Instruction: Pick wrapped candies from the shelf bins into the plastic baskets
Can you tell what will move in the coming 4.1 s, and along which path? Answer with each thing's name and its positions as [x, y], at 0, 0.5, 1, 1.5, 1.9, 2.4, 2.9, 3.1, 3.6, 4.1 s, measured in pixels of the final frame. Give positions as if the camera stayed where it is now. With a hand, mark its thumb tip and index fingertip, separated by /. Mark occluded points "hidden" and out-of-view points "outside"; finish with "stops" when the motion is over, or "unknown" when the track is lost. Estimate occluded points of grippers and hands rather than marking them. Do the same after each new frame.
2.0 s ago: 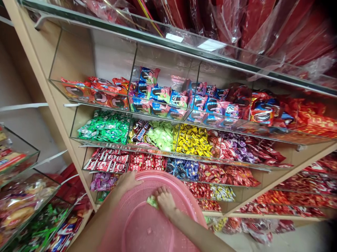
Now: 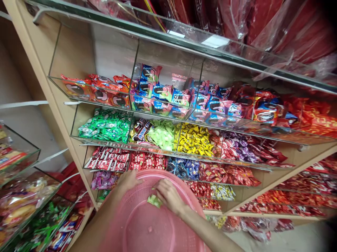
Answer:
pink plastic basket: [152, 218] [151, 207] [152, 207] [153, 204] [154, 203] [153, 213] [151, 217] [151, 217] [151, 218] [153, 212]
light green wrapped candy: hidden hidden hidden hidden [159, 133] [166, 147] hidden hidden hidden hidden
right hand: [157, 192]/[152, 191] [151, 196]/[151, 198] [154, 173]/[152, 172] [163, 142]/[156, 134] [161, 140]/[156, 133] [169, 155]/[166, 145] [158, 193]/[154, 192] [159, 194]/[155, 192] [149, 198]/[150, 197] [152, 170]/[155, 171]

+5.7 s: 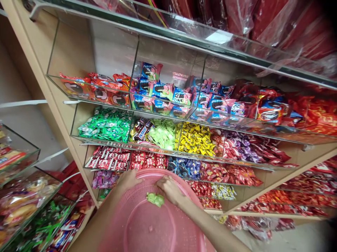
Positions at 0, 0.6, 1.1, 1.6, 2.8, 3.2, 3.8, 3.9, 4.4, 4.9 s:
pink plastic basket: hidden [152, 216] [153, 212] [153, 209] [152, 217] stops
light green wrapped candy: hidden hidden hidden [165, 140] [152, 166] hidden hidden hidden hidden hidden
right hand: [157, 187]/[156, 189] [156, 193]/[155, 193] [152, 178]/[152, 177] [171, 145]/[162, 141] [156, 171]/[150, 161] [161, 187]/[155, 183] [161, 191]/[157, 184] [160, 191]/[157, 185] [150, 199]/[152, 194] [147, 202]/[148, 199]

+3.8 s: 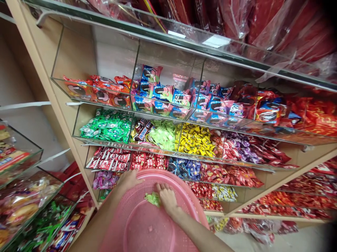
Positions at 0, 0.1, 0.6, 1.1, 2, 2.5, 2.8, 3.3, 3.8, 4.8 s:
right hand: [161, 192]/[157, 185] [161, 192]/[157, 185] [150, 200]/[153, 194] [147, 202]/[148, 199] [141, 196]/[140, 195] [165, 144]/[167, 144] [162, 143]/[168, 144] [169, 142]/[169, 145] [149, 195]/[151, 195] [151, 178]/[147, 173]

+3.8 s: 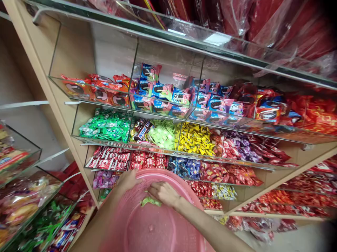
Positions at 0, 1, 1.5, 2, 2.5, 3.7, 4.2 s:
pink plastic basket: [153, 217] [153, 212] stops
right hand: [149, 195]/[151, 194] [150, 178]/[147, 173] [165, 141]/[159, 131] [164, 141]/[158, 131] [167, 137]/[161, 129] unknown

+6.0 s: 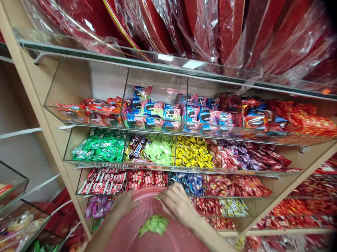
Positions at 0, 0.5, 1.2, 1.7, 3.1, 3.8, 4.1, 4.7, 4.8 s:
pink plastic basket: [153, 229] [153, 244] [155, 233] [154, 234] [155, 243] [154, 249] stops
light green wrapped candy: hidden hidden hidden [161, 143] [159, 202] [160, 216] stops
right hand: [163, 200]/[160, 199] [159, 215]/[160, 215] [155, 186]/[159, 188] [163, 145]/[160, 140] [162, 205]/[156, 192] [165, 215]/[162, 216] stops

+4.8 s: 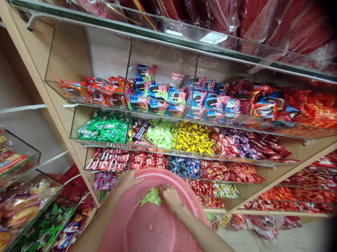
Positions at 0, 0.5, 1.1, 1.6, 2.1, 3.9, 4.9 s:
light green wrapped candy: hidden hidden [163, 138] [164, 140] [151, 175] hidden hidden
left hand: [143, 179]/[136, 174] [141, 179]/[136, 175] [142, 179]/[136, 175] [142, 179]/[136, 175] [143, 179]/[136, 175] [142, 180]/[136, 174] [139, 187]/[135, 181]
right hand: [163, 192]/[160, 192] [159, 175]/[158, 174] [165, 140]/[164, 142] [167, 139]/[163, 139] [154, 173]/[151, 173] unknown

